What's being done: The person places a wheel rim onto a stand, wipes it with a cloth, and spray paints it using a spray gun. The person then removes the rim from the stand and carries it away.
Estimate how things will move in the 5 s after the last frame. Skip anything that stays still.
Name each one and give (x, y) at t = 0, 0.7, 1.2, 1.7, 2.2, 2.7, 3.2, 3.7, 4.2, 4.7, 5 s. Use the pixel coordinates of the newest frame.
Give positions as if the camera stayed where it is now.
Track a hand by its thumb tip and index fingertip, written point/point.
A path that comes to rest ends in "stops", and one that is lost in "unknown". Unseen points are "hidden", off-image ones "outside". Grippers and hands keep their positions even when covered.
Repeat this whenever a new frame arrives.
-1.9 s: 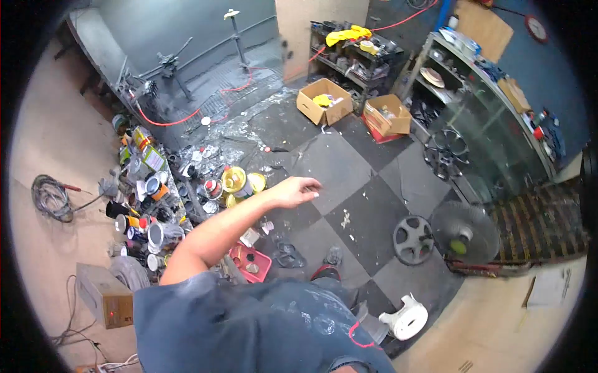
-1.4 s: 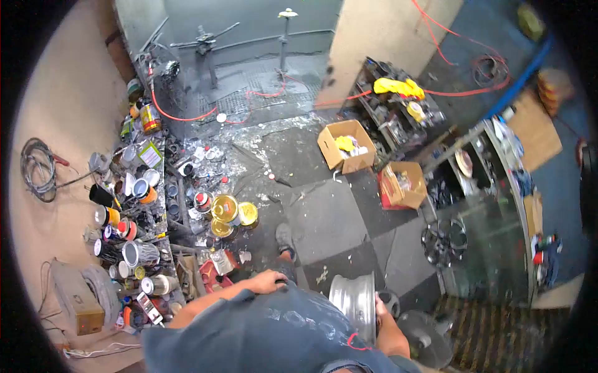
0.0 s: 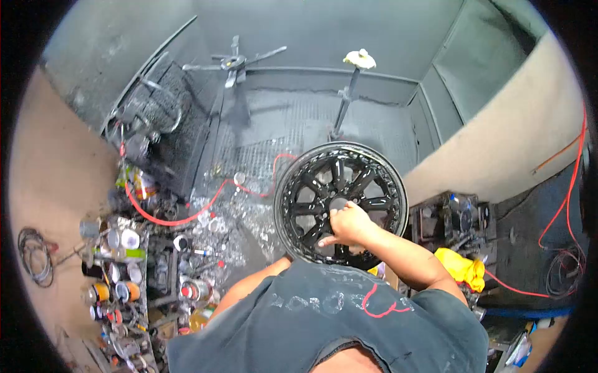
black wheel rim: (340, 204) (362, 67) (362, 61) (363, 76) stops
spray gun with metal cup and red hose: (122, 133) (122, 133) (122, 133) (122, 133) (122, 133) (122, 133) (122, 133) (122, 142) (157, 116) (332, 107) (398, 92)
left hand: (302, 222)/(315, 222) (332, 86)/(339, 88) (323, 58)/(328, 58) (320, 77)/(325, 84) (280, 147)/(277, 154) (269, 172)/(266, 178) (154, 149)/(153, 152) (122, 168)/(122, 170) (145, 149)/(141, 152) (293, 136)/(286, 132) (348, 138)/(346, 127)
right hand: (322, 248)/(340, 218) (402, 33)/(406, 25) (412, 50)/(394, 51) (411, 74)/(394, 76) (344, 150)/(340, 161) (329, 194)/(328, 201) (322, 195)/(327, 196) (245, 159)/(252, 159) (220, 150)/(225, 147) (311, 109)/(322, 113) (388, 97)/(389, 94)

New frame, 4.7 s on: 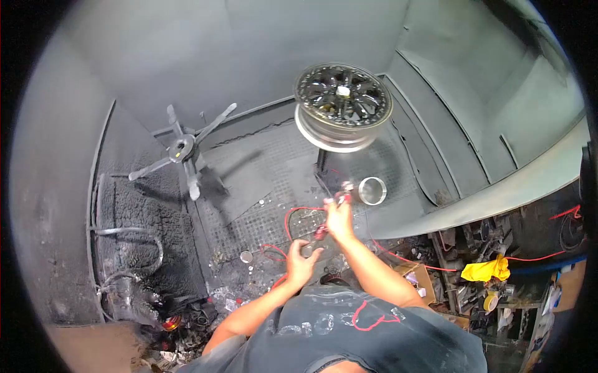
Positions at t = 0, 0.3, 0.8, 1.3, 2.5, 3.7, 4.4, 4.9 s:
spray gun with metal cup and red hose: (349, 195) (425, 156) (432, 116) (384, 99) (397, 111) (132, 285) (110, 309) (124, 308)
left hand: (319, 249)/(307, 244) (385, 233)/(374, 213) (370, 240)/(373, 243) (324, 152)/(325, 153) (373, 168)/(370, 171) (164, 320)/(163, 319) (132, 332)/(137, 332) (143, 326)/(142, 324)
right hand: (322, 203)/(333, 197) (412, 160)/(410, 153) (428, 125)/(422, 124) (382, 118)/(375, 116) (389, 126)/(384, 120) (283, 290)/(285, 274) (324, 289)/(328, 280) (349, 304)/(358, 299)

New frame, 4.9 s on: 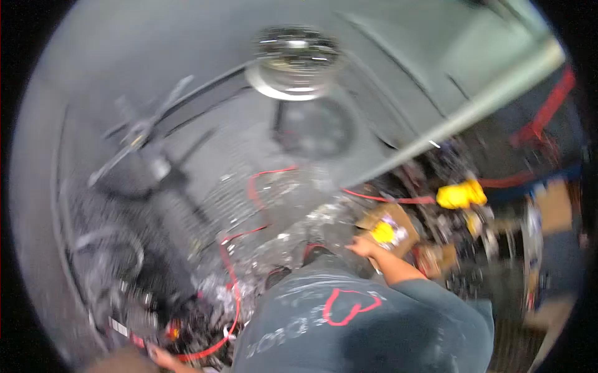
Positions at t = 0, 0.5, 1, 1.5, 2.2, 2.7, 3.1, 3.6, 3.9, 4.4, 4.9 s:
spray gun with metal cup and red hose: (121, 326) hidden hidden hidden (109, 320) (109, 320) (109, 320) (109, 320) hidden hidden hidden
large yellow cloth: (461, 195) (461, 195) (467, 192) (519, 191) (308, 203) (348, 127) (357, 79) (352, 53) (338, 52) (325, 51) (337, 46)

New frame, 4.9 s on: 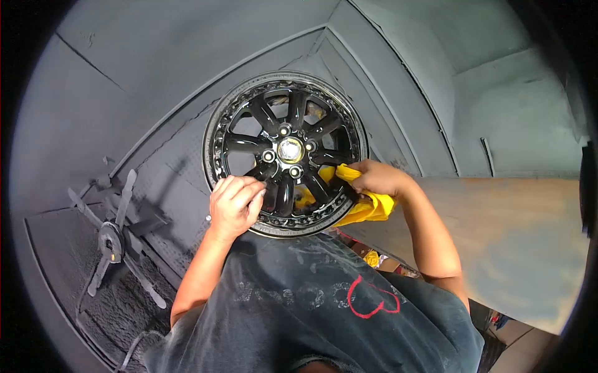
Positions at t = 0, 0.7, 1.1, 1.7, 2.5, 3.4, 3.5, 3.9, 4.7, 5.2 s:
large yellow cloth: (367, 203) (370, 191) (369, 193) (348, 211) (320, 184) (334, 227) (336, 227) (306, 205) (306, 223) (322, 216)
left hand: (260, 192)/(260, 187) (268, 197)/(268, 192) (249, 187)/(250, 184) (224, 184)/(224, 183) (256, 206)/(255, 203) (258, 207)/(256, 205) (257, 208)/(256, 205) (256, 206)/(255, 204) (250, 202)/(249, 199) (246, 201)/(245, 197)
right hand: (349, 188)/(347, 187) (351, 172)/(344, 153) (345, 181)/(342, 165) (345, 212)/(336, 199) (333, 189)/(319, 184) (328, 224)/(319, 189) (333, 224)/(320, 191) (323, 219)/(298, 202) (322, 241)/(306, 218) (341, 232)/(326, 210)

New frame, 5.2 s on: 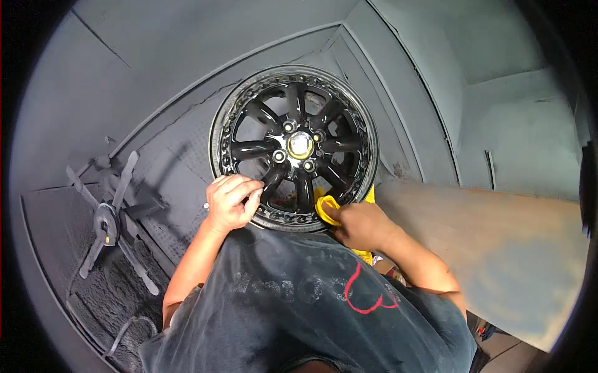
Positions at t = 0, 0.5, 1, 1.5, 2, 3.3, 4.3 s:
black wheel rim: (296, 147) (281, 156) (280, 154) (273, 165) (273, 165) (260, 168) (265, 168)
large yellow cloth: (331, 212) (333, 226) (339, 213) (328, 207) (342, 216) (284, 236) (309, 221)
left hand: (257, 189)/(257, 186) (248, 214)/(248, 210) (270, 218)/(272, 214) (252, 212)/(251, 208) (248, 211)/(247, 208) (197, 167)/(198, 163) (242, 217)/(243, 214)
right hand: (348, 228)/(335, 206) (337, 238)/(335, 216) (326, 198)/(333, 195) (335, 194)/(317, 182) (345, 212)/(335, 195) (301, 251)/(304, 224) (307, 210)/(307, 177)

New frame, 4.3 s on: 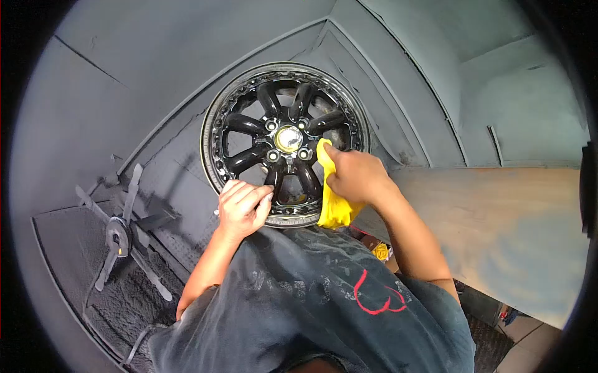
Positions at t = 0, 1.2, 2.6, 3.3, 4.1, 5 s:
black wheel rim: (286, 144) (272, 140) (257, 133) (244, 135) (245, 137) (237, 138)
large yellow cloth: (334, 196) (322, 194) (308, 180) (311, 185) (299, 171) (292, 190)
left hand: (266, 194)/(267, 190) (254, 187)/(254, 182) (204, 144)/(203, 140) (237, 190)/(236, 182) (230, 187)/(230, 182) (209, 174)/(207, 169)
right hand: (331, 183)/(326, 152) (320, 185)/(318, 166) (307, 172)/(309, 151) (315, 181)/(315, 169) (292, 141)/(303, 140) (298, 171)/(301, 159)

